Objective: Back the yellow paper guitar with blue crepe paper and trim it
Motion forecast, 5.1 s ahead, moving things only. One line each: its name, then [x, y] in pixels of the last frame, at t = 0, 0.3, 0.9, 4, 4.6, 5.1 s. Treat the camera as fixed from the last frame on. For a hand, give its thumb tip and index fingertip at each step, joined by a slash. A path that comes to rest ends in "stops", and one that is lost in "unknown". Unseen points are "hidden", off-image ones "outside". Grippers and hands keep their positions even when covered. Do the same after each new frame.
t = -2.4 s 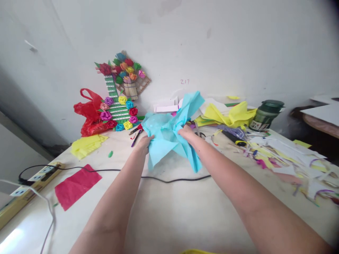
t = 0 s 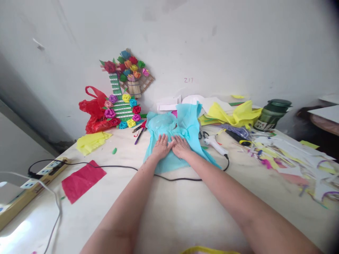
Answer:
left hand: [172, 145]/[171, 138] [172, 145]/[166, 137] [165, 143]/[160, 138] [148, 126]/[144, 125] unknown
right hand: [171, 143]/[173, 137] [174, 141]/[177, 140] [166, 138]/[167, 133] stops

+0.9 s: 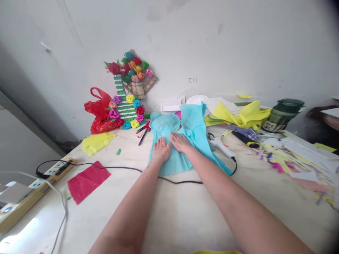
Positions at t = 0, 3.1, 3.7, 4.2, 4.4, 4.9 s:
left hand: [169, 144]/[164, 138] [152, 127]/[147, 126] unknown

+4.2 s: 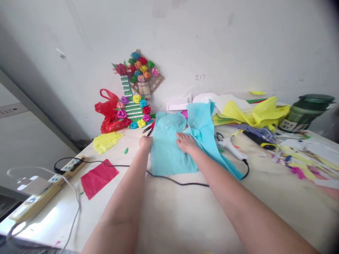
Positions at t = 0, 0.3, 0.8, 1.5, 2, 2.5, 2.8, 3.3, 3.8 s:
left hand: [155, 137]/[151, 139] [159, 141]/[154, 143] [155, 144]/[153, 145] [154, 144]/[150, 145] [154, 143]/[149, 140] [170, 133]/[172, 132] [168, 135]/[170, 130] [177, 142]/[173, 136] [178, 142]/[173, 136]
right hand: [176, 139]/[177, 134] [176, 139]/[177, 133] [175, 139]/[176, 133] [165, 146]/[166, 138] [166, 147]/[166, 139] [166, 147]/[165, 137] [169, 141]/[170, 133] [180, 137]/[180, 135] [175, 135]/[176, 131]

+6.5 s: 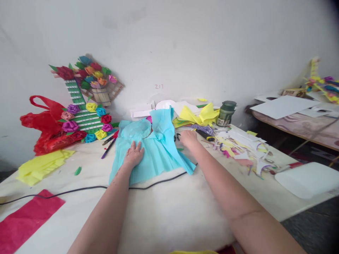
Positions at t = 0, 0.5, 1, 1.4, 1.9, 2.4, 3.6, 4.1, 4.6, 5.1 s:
black-handled scissors: [177, 136] [174, 136] [170, 137] [166, 137] [179, 98] [155, 129] [176, 126] [163, 143] [171, 140] [166, 137]
left hand: [142, 148]/[139, 142] [143, 148]/[139, 143] [143, 148]/[140, 142] [153, 154]/[151, 148] [155, 159]/[153, 151] [155, 149]/[153, 144] [164, 130]/[164, 134] [151, 153]/[148, 146] [153, 158]/[151, 150] [150, 153]/[148, 146]
right hand: [181, 138]/[180, 137] [176, 132]/[175, 133] [181, 132]/[185, 130] [164, 138]/[164, 135] [180, 111]/[180, 101] [153, 138]/[155, 132] [173, 132]/[176, 129] [163, 148]/[165, 143] [169, 143]/[173, 138] [164, 139]/[168, 136]

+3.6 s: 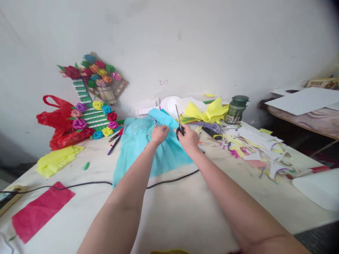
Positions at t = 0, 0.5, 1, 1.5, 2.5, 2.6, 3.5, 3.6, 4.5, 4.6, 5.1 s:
blue crepe paper sheet: [156, 145] [154, 146] [155, 143] [152, 139] [145, 144] stops
black-handled scissors: [180, 124] [166, 141] [175, 138] [170, 135] [166, 159] [166, 158] [166, 161] [166, 161] [172, 154] [173, 154] [181, 150]
left hand: [168, 128]/[168, 132] [154, 151]/[151, 143] [157, 156]/[154, 147] [153, 150]/[152, 143] [130, 161]/[131, 159] [134, 162]/[133, 161] [154, 154]/[157, 160] [158, 155]/[155, 167] [154, 158]/[154, 153] [154, 157]/[154, 154] [156, 159]/[157, 155]
right hand: [177, 130]/[180, 127] [167, 146]/[169, 141] [172, 141]/[177, 136] [167, 137]/[172, 134] [157, 155]/[162, 158] [159, 154]/[163, 158] [157, 155]/[162, 161] [157, 157]/[161, 162] [166, 150]/[168, 154] [166, 150]/[169, 155] [174, 146]/[177, 150]

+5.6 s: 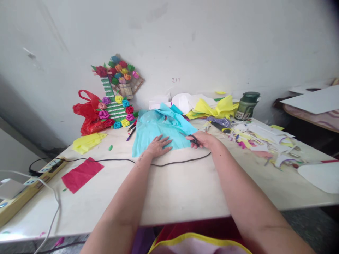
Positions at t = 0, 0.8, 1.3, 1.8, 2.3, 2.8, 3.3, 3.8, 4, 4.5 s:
black-handled scissors: [193, 139] [184, 144] [182, 145] [181, 145] [181, 144] [182, 144] [180, 145] [177, 145] [174, 145] [174, 147]
left hand: [170, 147]/[171, 142] [171, 149]/[168, 133] [171, 149]/[166, 132] [172, 149]/[166, 135] [170, 149]/[167, 138] [168, 142]/[169, 142] [166, 143]/[167, 142] [166, 144]/[167, 143] [165, 145]/[166, 143] [165, 146]/[164, 138]
right hand: [184, 137]/[189, 141] [177, 143]/[184, 147] [174, 144]/[180, 148] [175, 140]/[180, 149] [177, 140]/[181, 149] [180, 140]/[183, 148] [177, 140]/[181, 153] [176, 141]/[180, 152] [172, 140]/[176, 151] [167, 141]/[173, 151]

